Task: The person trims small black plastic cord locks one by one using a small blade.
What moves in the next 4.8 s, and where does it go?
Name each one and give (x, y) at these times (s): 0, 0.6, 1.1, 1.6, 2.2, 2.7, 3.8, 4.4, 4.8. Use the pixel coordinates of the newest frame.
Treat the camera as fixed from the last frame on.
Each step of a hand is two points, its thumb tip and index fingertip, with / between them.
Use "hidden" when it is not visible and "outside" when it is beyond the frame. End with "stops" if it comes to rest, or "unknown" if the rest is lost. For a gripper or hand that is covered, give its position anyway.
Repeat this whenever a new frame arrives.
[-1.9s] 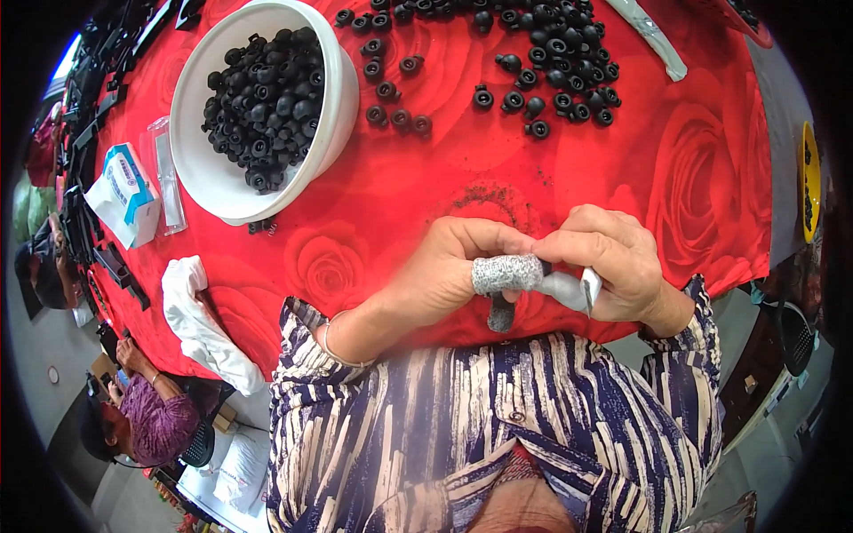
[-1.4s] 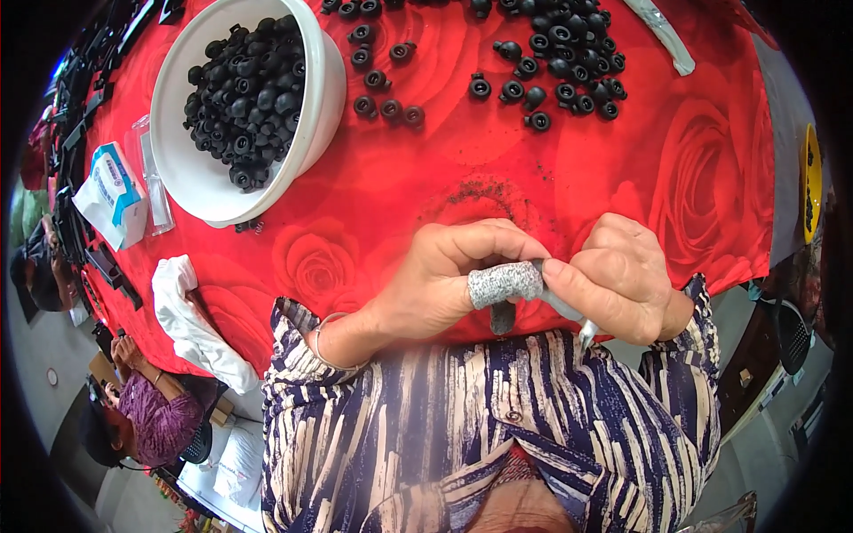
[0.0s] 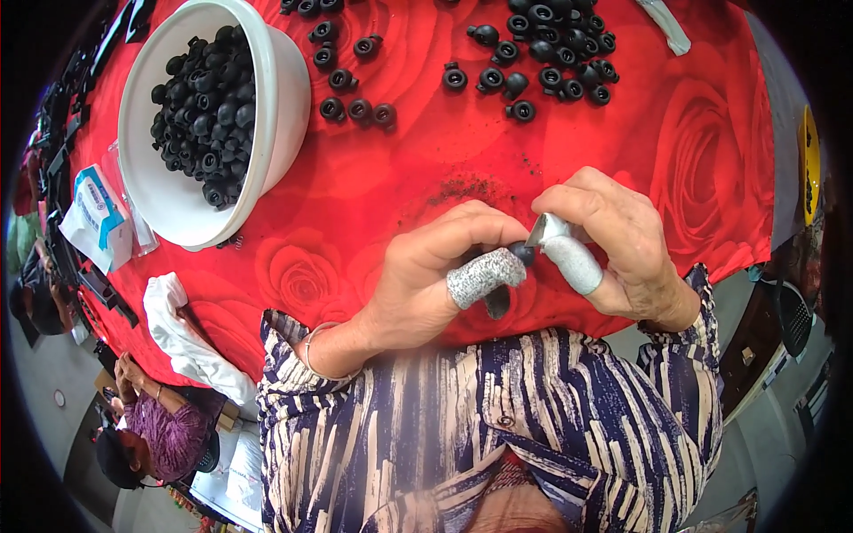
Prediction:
small blade with white-wrapped handle: (541, 232) (541, 240) (545, 262) (568, 303) (561, 284) (576, 318) (579, 236) (570, 238) (592, 241)
black plastic cord lock: (521, 252) (524, 257) (534, 279) (486, 221) (530, 249) (531, 246) hidden hidden hidden
black plastic cord lock: (384, 115) (384, 115) (384, 115) (384, 115) (384, 115) (384, 115) hidden hidden (500, 231)
black plastic cord lock: (360, 111) (360, 111) (360, 111) (360, 111) (360, 111) (360, 111) hidden hidden (448, 241)
left hand: (514, 276)/(525, 238) (510, 277)/(528, 242) (520, 280)/(538, 267) (468, 224)/(509, 220) (507, 249)/(531, 233) (513, 254)/(536, 239) (401, 150)/(386, 114) (448, 183)/(466, 148) (503, 245)/(503, 211)
right hand: (556, 239)/(542, 204) (546, 250)/(543, 216) (553, 267)/(547, 238) (569, 308)/(560, 285) (532, 267)/(532, 226) (548, 261)/(541, 241) (551, 205)/(561, 192) (543, 211)/(555, 194) (547, 211)/(552, 196)

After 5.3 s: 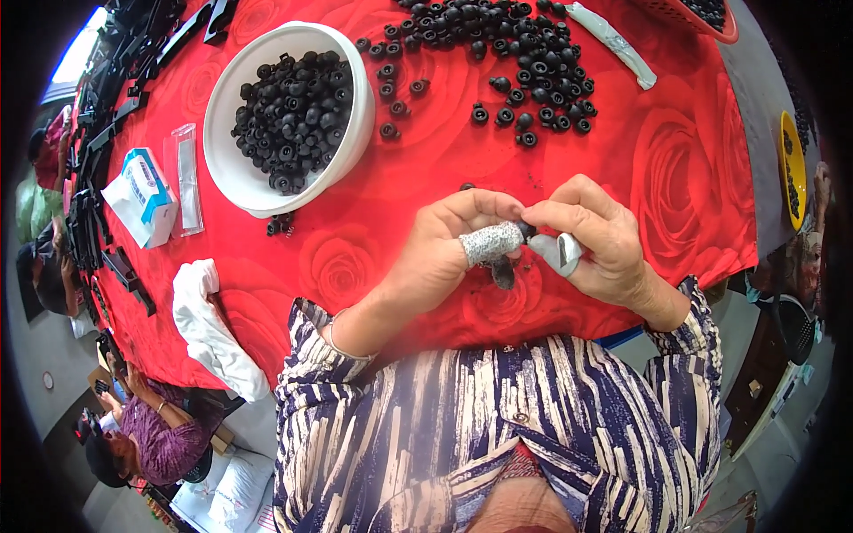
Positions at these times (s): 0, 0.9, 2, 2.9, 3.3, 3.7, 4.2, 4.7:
small blade with white-wrapped handle: (566, 251) (569, 251) (581, 288) (581, 296) (551, 219) (538, 226) (535, 233) (536, 241)
black plastic cord lock: (525, 231) (527, 246) (525, 244) (524, 243) (521, 240) (522, 243) (524, 247) (527, 251)
left hand: (507, 231)/(517, 210) (510, 250)/(525, 249) (512, 252)/(535, 237) (518, 259)/(535, 243) (513, 255)/(528, 238) (514, 263)/(527, 238) (514, 265)/(527, 241) (516, 263)/(530, 246)
right hand: (532, 246)/(530, 215) (523, 263)/(525, 230) (532, 271)/(527, 228) (535, 271)/(535, 239) (558, 234)/(542, 207) (545, 239)/(535, 209) (543, 246)/(533, 215) (548, 251)/(538, 225)

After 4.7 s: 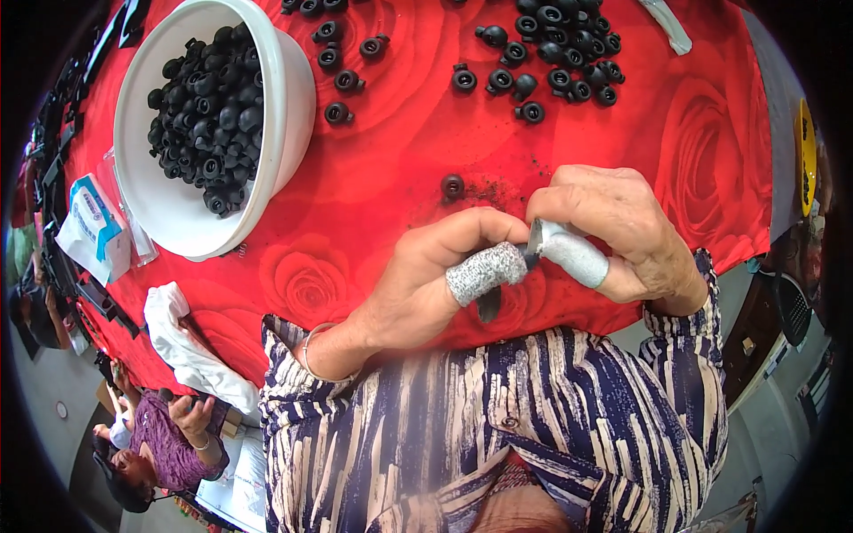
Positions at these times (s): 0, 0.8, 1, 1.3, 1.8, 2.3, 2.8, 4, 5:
small blade with white-wrapped handle: (537, 236) (559, 201) (540, 221) (545, 235) (566, 289) (602, 246) (562, 231) (575, 290) (550, 214)
black plastic cord lock: (528, 256) (523, 240) (524, 244) (520, 241) (525, 242) (408, 226) hidden hidden hidden
black plastic cord lock: (452, 185) (452, 185) (452, 185) (452, 185) (452, 185) (452, 185) hidden (524, 259) (514, 235)
left hand: (513, 267)/(529, 241) (507, 250)/(529, 226) (507, 250)/(526, 226) (504, 248)/(522, 227) (505, 239)/(528, 227) (406, 257)/(381, 205) (429, 183)/(422, 153) (508, 261)/(523, 239) (503, 250)/(519, 218)
right hand: (551, 247)/(540, 217) (559, 229)/(544, 188) (549, 235)/(536, 198) (535, 252)/(524, 207) (525, 254)/(529, 222) (553, 218)/(573, 208) (529, 213)/(550, 196) (528, 275)/(524, 240) (564, 239)/(541, 191)

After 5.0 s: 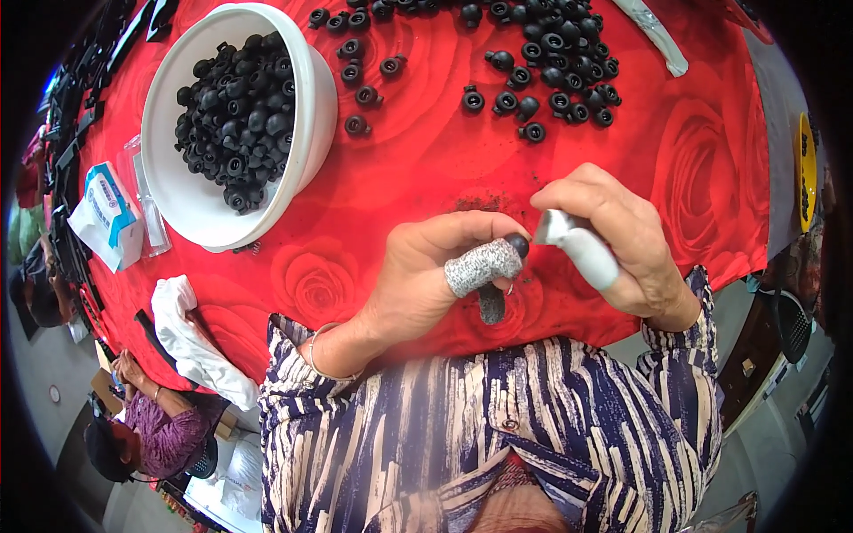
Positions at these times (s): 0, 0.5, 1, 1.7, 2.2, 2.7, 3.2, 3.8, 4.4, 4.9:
small blade with white-wrapped handle: (549, 227) (534, 228) (531, 237) (558, 241) (535, 232) (533, 236) (569, 239) (537, 306) (593, 125) (536, 199)
black plastic cord lock: (516, 245) (518, 248) (518, 253) (503, 235) (520, 248) (520, 253) (516, 246) (519, 249) (240, 173) hidden
bunch of black plastic cord locks: (572, 105) (572, 105) (572, 105) (572, 105) (572, 105) (572, 105) (572, 105) (572, 105) (558, 93) (500, 109)
left hand: (505, 258)/(521, 230) (505, 263)/(521, 228) (500, 259)/(522, 234) (483, 234)/(506, 219) (500, 249)/(525, 232) (500, 255)/(524, 235) (496, 247)/(521, 233) (500, 257)/(524, 234) (264, 187)/(223, 165) (281, 166)/(242, 138)
right hand: (562, 250)/(541, 205) (547, 237)/(540, 206) (543, 242)/(539, 216) (551, 257)/(549, 227) (542, 243)/(537, 212) (533, 257)/(537, 220) (545, 272)/(545, 224) (535, 267)/(528, 236) (601, 113)/(602, 64) (541, 180)/(517, 145)

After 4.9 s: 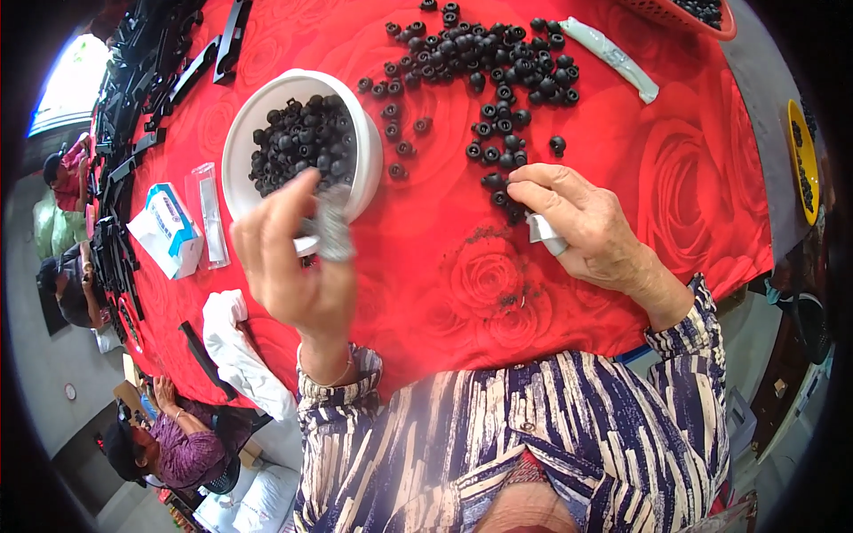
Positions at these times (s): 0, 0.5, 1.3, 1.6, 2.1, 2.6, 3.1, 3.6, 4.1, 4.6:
small blade with white-wrapped handle: (538, 229) (549, 258) (552, 319) (573, 292) (583, 305) (577, 316) (577, 330) (557, 252) (538, 258) (537, 262)
black plastic cord lock: (514, 213) (536, 236) (529, 289) (531, 282) (539, 298) (534, 283) (531, 275) (521, 271) (526, 277) (525, 277)
black plastic cord lock: (498, 199) (510, 217) stops
bunch of black plastic cord locks: (504, 157) (509, 179) stops
left hand: (339, 202)/(313, 177) (492, 261)/(485, 246) (518, 290)/(521, 268) (513, 288)/(528, 276) (527, 302)/(538, 294) (521, 281)/(540, 274) (521, 284)/(537, 267) (515, 282)/(528, 262) (519, 293)/(530, 268) (518, 291)/(530, 266)
right hand: (543, 213)/(519, 186) (557, 238)/(542, 217) (541, 289)/(530, 262) (533, 299)/(526, 267) (535, 318)/(533, 286) (543, 299)/(530, 265) (559, 299)/(542, 268) (564, 278)/(544, 238) (547, 268)/(539, 239) (548, 273)/(538, 243)

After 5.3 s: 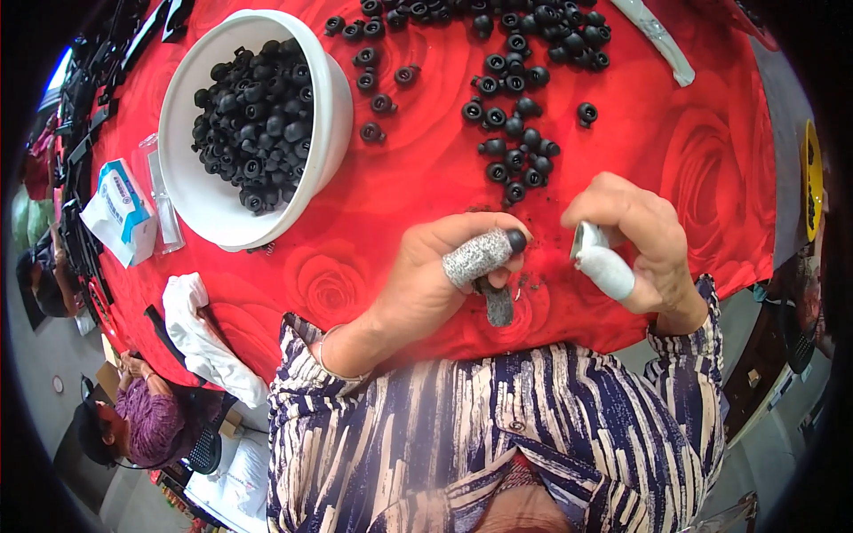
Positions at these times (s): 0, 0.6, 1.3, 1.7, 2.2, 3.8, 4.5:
small blade with white-wrapped handle: (582, 241) (565, 311) (529, 221) (525, 211) (548, 295) (584, 310) (547, 237)
black plastic cord lock: (514, 240) (532, 263) (385, 203) hidden hidden hidden hidden
black plastic cord lock: (513, 193) (513, 193) (514, 192) (516, 192) (526, 259) (528, 247) (532, 258)
left hand: (494, 242)/(518, 224) (511, 260)/(538, 242) (393, 220)/(375, 177) (234, 155)/(191, 129) (510, 258)/(518, 228) (514, 260)/(534, 238) (522, 270)/(538, 243)
right hand: (573, 266)/(569, 227) (544, 279)/(537, 244) (536, 207)/(534, 182) (528, 203)/(533, 179) (535, 257)/(534, 240) (549, 282)/(554, 247) (559, 248)/(554, 218)

